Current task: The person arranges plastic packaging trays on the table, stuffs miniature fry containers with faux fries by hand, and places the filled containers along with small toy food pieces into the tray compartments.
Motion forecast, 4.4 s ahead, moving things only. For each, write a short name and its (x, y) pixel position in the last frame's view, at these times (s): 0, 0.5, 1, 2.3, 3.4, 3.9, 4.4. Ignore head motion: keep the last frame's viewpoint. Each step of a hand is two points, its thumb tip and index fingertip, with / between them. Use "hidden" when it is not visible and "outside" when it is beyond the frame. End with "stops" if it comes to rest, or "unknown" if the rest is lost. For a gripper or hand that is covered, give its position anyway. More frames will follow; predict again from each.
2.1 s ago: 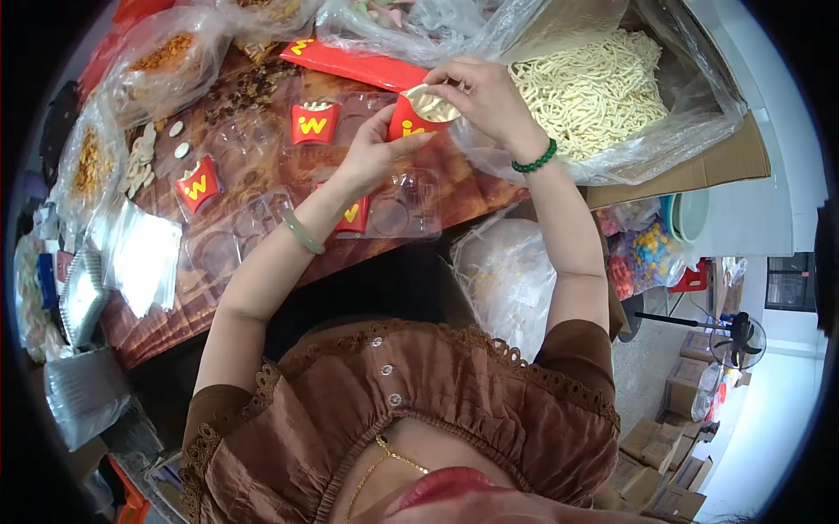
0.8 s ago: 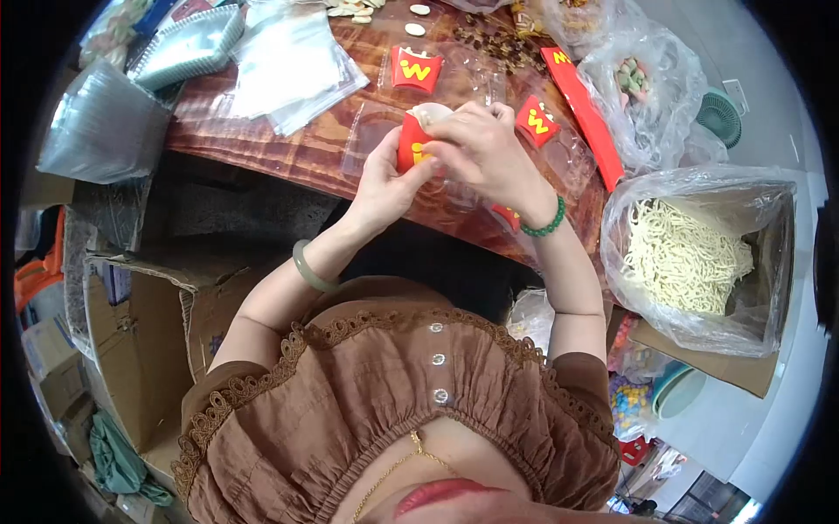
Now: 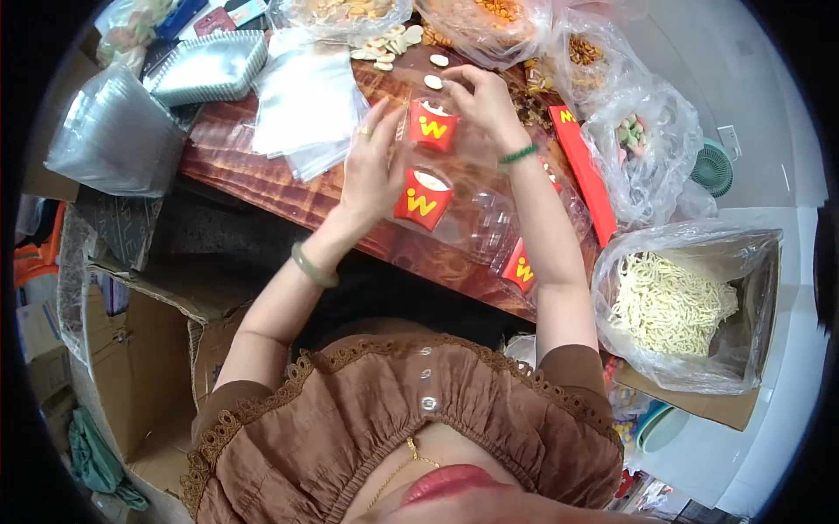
toy fried egg: (439, 60) (443, 59) (462, 85) (470, 119) stops
toy fried egg: hidden hidden hidden hidden (483, 198) (571, 199) (566, 192)
bunch of toy fried eggs: (389, 46) hidden hidden (378, 61) (457, 231) (497, 248) (498, 244)
left hand: (405, 148)/(399, 108) (416, 39)/(415, 34) (409, 49)/(417, 43) (397, 53)/(405, 50) (482, 191)/(490, 224) (535, 234)/(544, 245) (536, 233)/(539, 235)
right hand: (445, 87)/(443, 79) (437, 56)/(441, 55) (469, 79)/(466, 75) (484, 123)/(486, 114) (495, 224)/(495, 213) (574, 208)/(575, 200) (564, 217)/(559, 211)

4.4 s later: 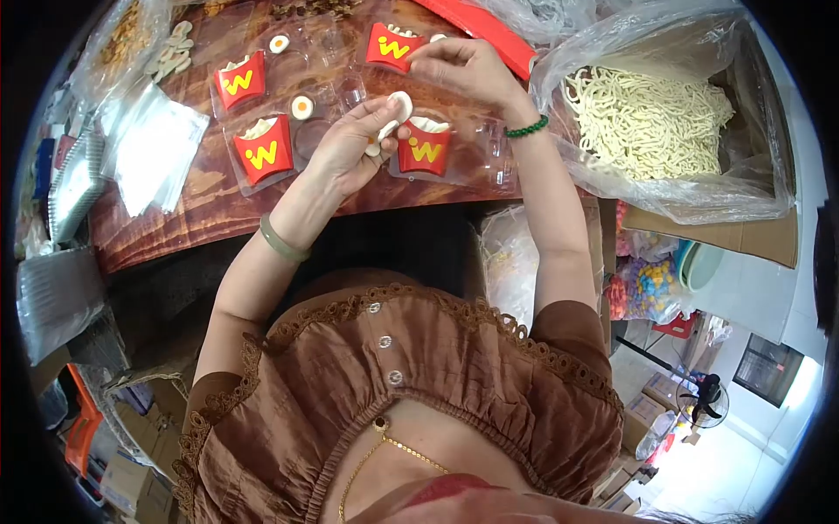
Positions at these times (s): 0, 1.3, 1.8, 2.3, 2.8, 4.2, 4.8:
toy fried egg: (400, 105) (460, 123) (460, 123) (460, 123) (460, 123) hidden hidden
bunch of toy fried eggs: (380, 139) (284, 88) (190, 55) (190, 55) (190, 55) hidden hidden
bunch of toy pizza slices: hidden hidden hidden hidden hidden (169, 78) (190, 115)
left hand: (391, 103)/(402, 104) (252, 51)/(278, 44) (157, 10)/(159, 2) (148, 8)/(128, 21) (132, 22)/(129, 28) (148, 82)/(168, 48) (171, 109)/(195, 83)
right hand: (418, 65)/(414, 64) (518, 139)/(520, 132) (496, 113)/(495, 105) (468, 89)/(468, 80) (461, 89)/(462, 82) (161, 95)/(165, 84) (280, 55)/(289, 45)

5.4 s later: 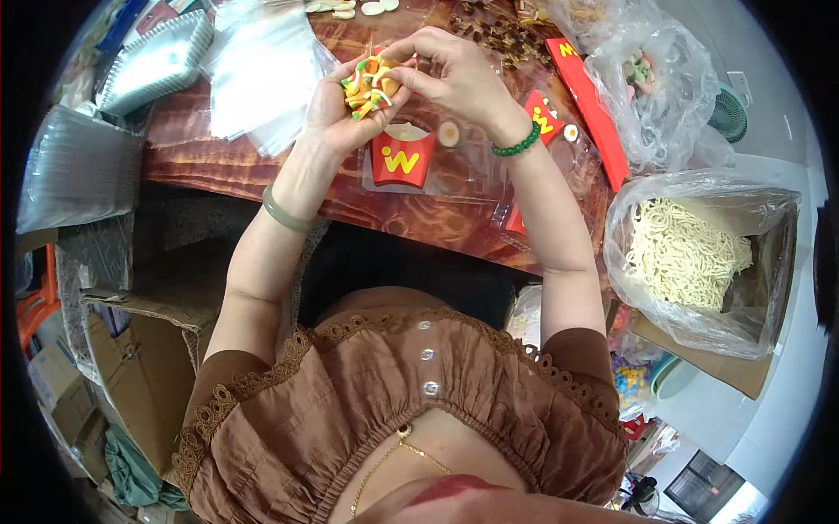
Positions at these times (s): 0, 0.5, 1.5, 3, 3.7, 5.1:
bunch of toy pizza slices: (370, 85) (355, 84) hidden (358, 82) (360, 86) (401, 86)
right hand: (397, 73)/(392, 58) (445, 58)/(438, 44) (455, 89)/(452, 80) (453, 96)/(454, 89) (475, 95)/(476, 83) (489, 76)/(493, 70)

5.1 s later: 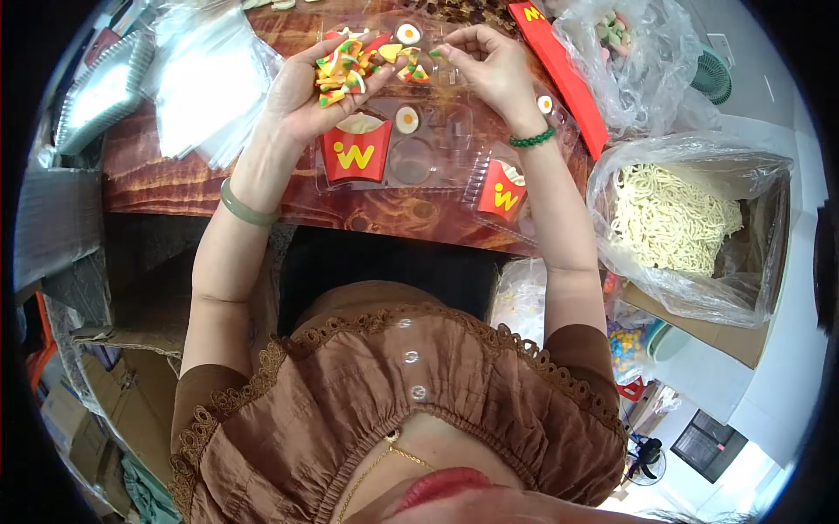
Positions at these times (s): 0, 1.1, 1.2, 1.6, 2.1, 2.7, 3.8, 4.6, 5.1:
bunch of toy pizza slices: (345, 72) (348, 74) (335, 75) (298, 80) (326, 79) (315, 70) (292, 77) (296, 73) (300, 73)
left hand: (336, 39)/(377, 42) (341, 39)/(381, 42) (327, 40)/(366, 40) (287, 53)/(320, 42) (314, 45)/(357, 40) (306, 36)/(352, 33) (282, 52)/(307, 45) (286, 48)/(314, 43) (288, 48)/(317, 42)
right hand: (444, 48)/(447, 42) (399, 58)/(400, 52) (417, 47)/(416, 44) (436, 62)/(427, 56) (409, 49)/(403, 33) (407, 25)/(400, 17) (423, 57)/(419, 46) (435, 59)/(422, 53) (438, 73)/(429, 61)

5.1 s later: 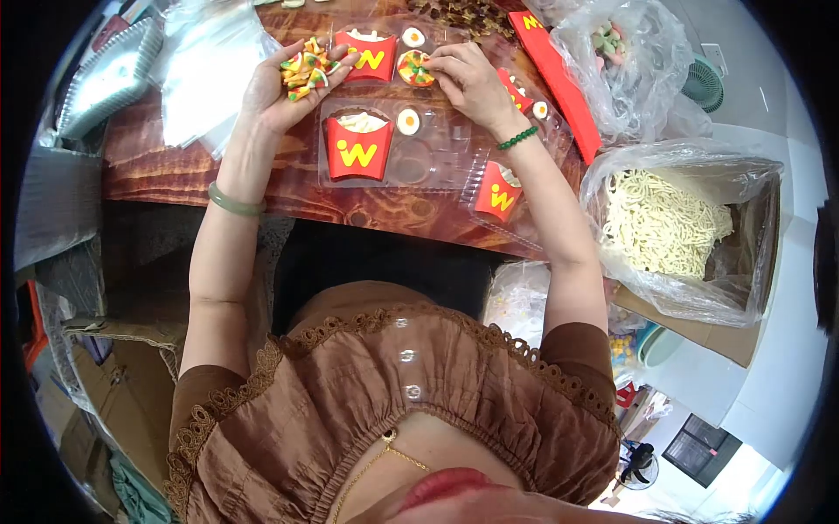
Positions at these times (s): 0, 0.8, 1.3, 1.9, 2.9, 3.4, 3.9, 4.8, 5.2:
bunch of toy pizza slices: (308, 69) (290, 159) (318, 220) (355, 247) (369, 222) (376, 219) (376, 211) stops
left hand: (298, 44)/(326, 41) (276, 120)/(319, 105) (300, 178)/(346, 163) (346, 204)/(390, 206) (367, 184)/(394, 179) (375, 183)/(399, 175) (376, 174)/(397, 164) (377, 177)/(404, 168) (370, 173)/(394, 162)
right hand: (441, 76)/(433, 64) outside (623, 521)/outside outside (425, 148)/(429, 140) (420, 156)/(424, 141) (417, 154)/(424, 144) (429, 174)/(421, 158) (418, 163)/(415, 152)

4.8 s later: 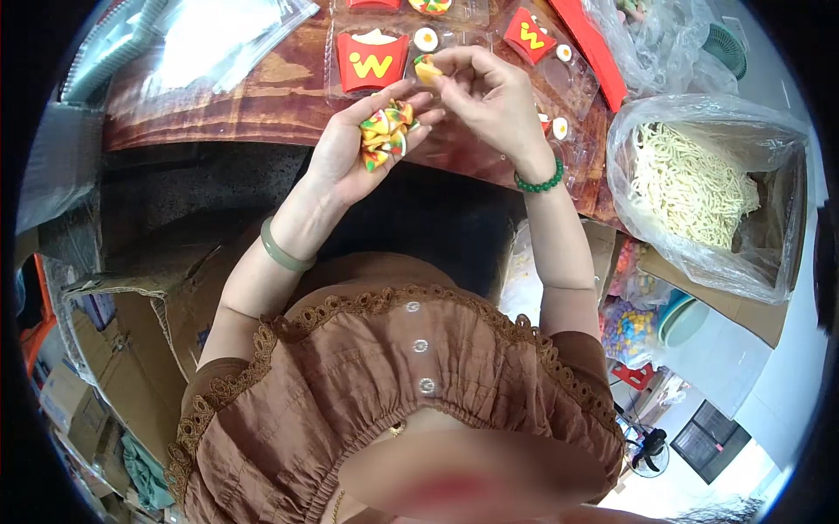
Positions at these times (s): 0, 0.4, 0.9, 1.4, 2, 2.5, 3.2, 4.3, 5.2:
right hand: (442, 82)/(433, 67) (431, 82)/(427, 72) (427, 82)/(433, 74) (424, 70)/(433, 63) (419, 108)/(416, 97) (433, 99)/(428, 87) (420, 72)/(418, 64) (426, 114)/(417, 99) (441, 93)/(435, 83)

